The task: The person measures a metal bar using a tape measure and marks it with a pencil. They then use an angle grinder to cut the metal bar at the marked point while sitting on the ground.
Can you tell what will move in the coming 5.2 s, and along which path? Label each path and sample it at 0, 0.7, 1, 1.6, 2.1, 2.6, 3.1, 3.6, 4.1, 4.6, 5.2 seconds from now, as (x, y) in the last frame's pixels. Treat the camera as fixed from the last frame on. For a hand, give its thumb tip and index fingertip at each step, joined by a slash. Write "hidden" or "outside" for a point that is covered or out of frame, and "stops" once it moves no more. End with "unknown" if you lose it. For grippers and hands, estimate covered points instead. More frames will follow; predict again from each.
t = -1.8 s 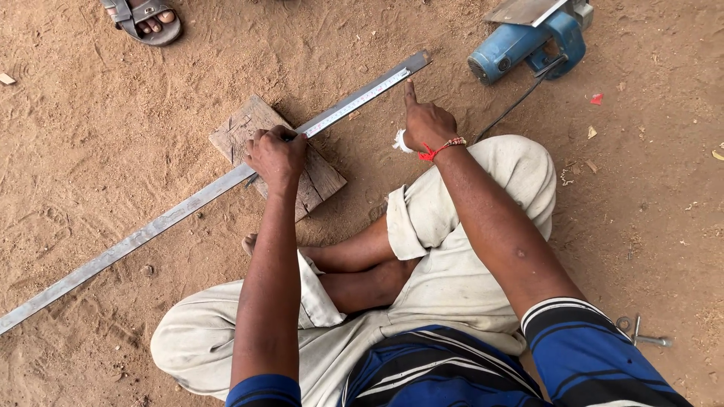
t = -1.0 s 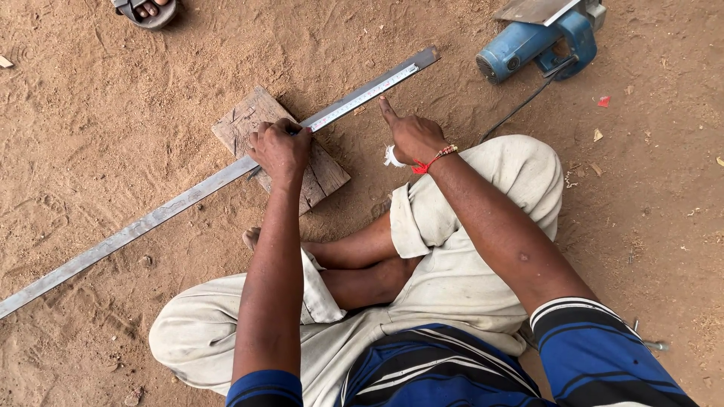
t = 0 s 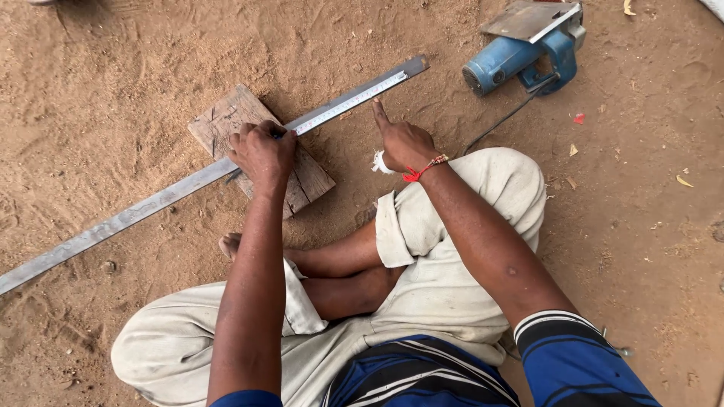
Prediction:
blue tape measure: (278, 133) (290, 134) (288, 133) (285, 135) (285, 138) (285, 131) (281, 126) (299, 141) (303, 151) (235, 198) (180, 235)
small white chalk piece: hidden hidden hidden hidden hidden (305, 127) (317, 227) (297, 24) (356, 50) (423, 60) (415, 64)
left hand: (294, 135)/(280, 129) (306, 140)/(291, 134) (303, 141)/(289, 134) (303, 141)/(288, 135) (301, 142)/(288, 138) (300, 137)/(282, 131) (294, 129)/(281, 123) (305, 145)/(294, 137) (305, 157)/(299, 149) (247, 194)/(248, 196) (207, 231)/(195, 235)
right hand: (391, 140)/(376, 95) (405, 154)/(389, 104) (403, 152)/(388, 105) (421, 133)/(426, 78) (403, 159)/(385, 109) (314, 132)/(348, 60) (314, 223)/(302, 160) (378, 109)/outside (379, 60)/outside (432, 65)/(471, 6) (427, 59)/(442, 12)

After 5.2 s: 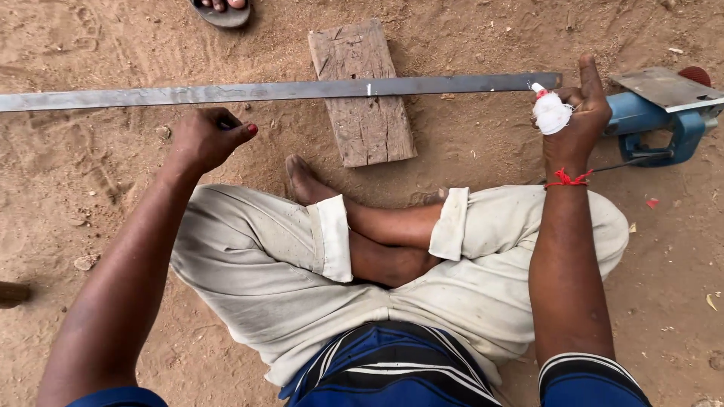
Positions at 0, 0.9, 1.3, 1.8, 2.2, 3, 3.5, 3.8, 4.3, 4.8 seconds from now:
long flat metal bar: (283, 90) (317, 50) (383, 17) (344, 23) (313, 55) (359, 39) (360, 69) (384, 69) (380, 78) (377, 71)
blue tape measure: (226, 122) (264, 172) stops
small white chalk piece: (537, 87) (455, 38) (525, 12) (439, 71) (371, 117) (366, 135) stops
blue electric cutter (grinder): (662, 115) (662, 115) (662, 115) (662, 115) (662, 115) (662, 115) (662, 115) (661, 115) outside outside
left hand: (258, 132)/(241, 130) (215, 89)/(180, 80) (261, 72)/(221, 63) (271, 68)/(231, 58) (278, 69)/(241, 48) (242, 76)/(207, 71) (257, 90)/(216, 73) (267, 83)/(226, 69) (266, 83)/(229, 71) (282, 93)/(251, 81)
right hand: (549, 89)/(590, 55) (460, 43)/(466, 32) (526, 17)/(530, 11) (449, 41)/(452, 36) (369, 117)/(367, 100) (705, 274)/(689, 270) (686, 187)/(638, 178) (675, 161)/(653, 146) outside outside

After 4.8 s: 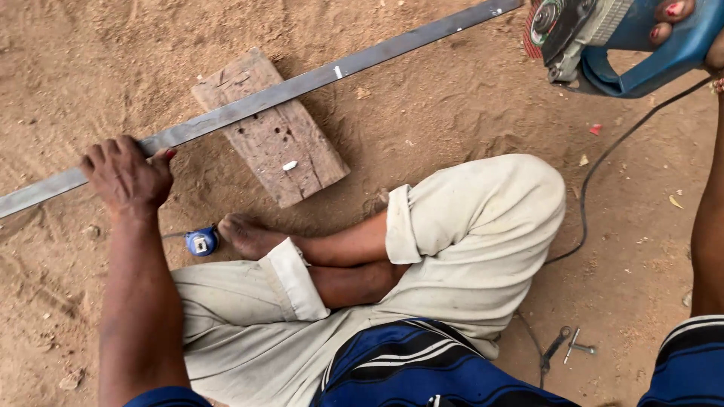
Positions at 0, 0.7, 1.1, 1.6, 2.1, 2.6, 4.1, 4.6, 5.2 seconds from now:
long flat metal bar: (260, 102) (218, 116) (229, 127) (239, 122) stops
blue electric cutter (grinder): (622, 34) (348, 84) (336, 86) (344, 56) (344, 49) (337, 55) (318, 54) (314, 49) (313, 44)
left hand: (172, 157)/(131, 157) (188, 137)/(158, 139) (196, 151)/(171, 147) (192, 154)/(170, 147) (193, 151)/(170, 148) (198, 151)/(174, 151) (226, 149)/(185, 165) stops
right hand: outside/(649, 3) (380, 40)/(397, 41) (380, 42)/(393, 41) (394, 37)/(410, 25) (395, 35)/(408, 25) (385, 19)/(402, 20) (383, 41)/(395, 37) stops

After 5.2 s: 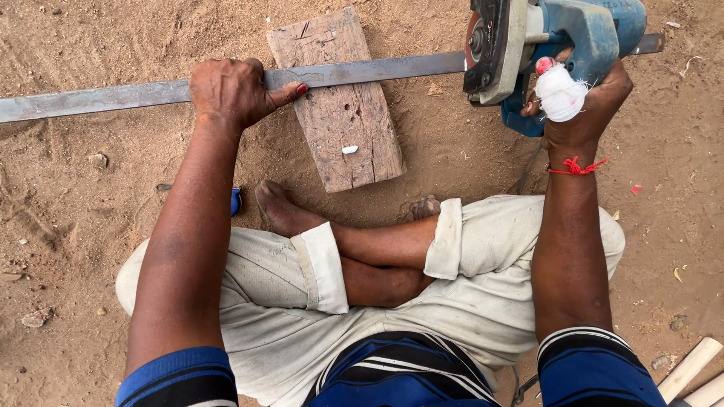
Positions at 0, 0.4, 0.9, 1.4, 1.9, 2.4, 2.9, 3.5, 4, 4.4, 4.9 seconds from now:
blue electric cutter (grinder): (545, 47) (548, 48) (559, 42) (549, 45) (544, 45) (546, 43) (548, 43) (548, 45) (543, 45) (547, 47) (551, 48)
right hand: (545, 51)/(558, 59) (548, 54)/(566, 51) (564, 52)/(572, 53) (554, 53)/(561, 55) (543, 53)/(555, 54) (544, 55)/(556, 57) (547, 55)/(557, 57) (547, 54)/(557, 59) (545, 58)/(553, 62) (547, 60)/(555, 64) (552, 58)/(561, 57)

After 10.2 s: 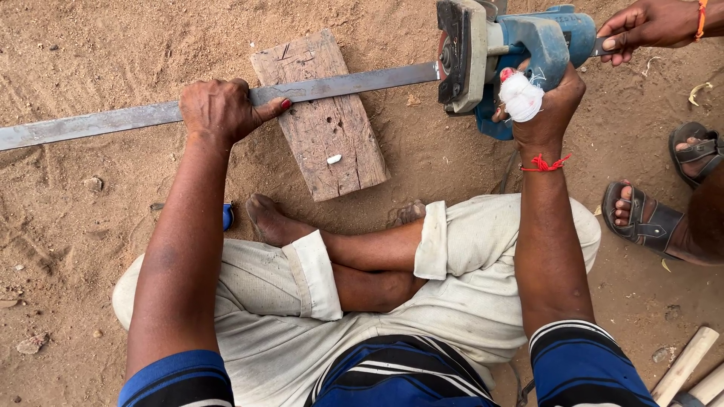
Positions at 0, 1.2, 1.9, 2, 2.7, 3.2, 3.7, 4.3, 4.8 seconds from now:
right hand: (506, 66)/(519, 66) (507, 65)/(520, 64) (505, 65)/(519, 64) (506, 64)/(519, 64) (505, 60)/(519, 61) (505, 56)/(519, 58) (503, 48)/(517, 51) (507, 56)/(519, 58) (509, 75)/(522, 74)

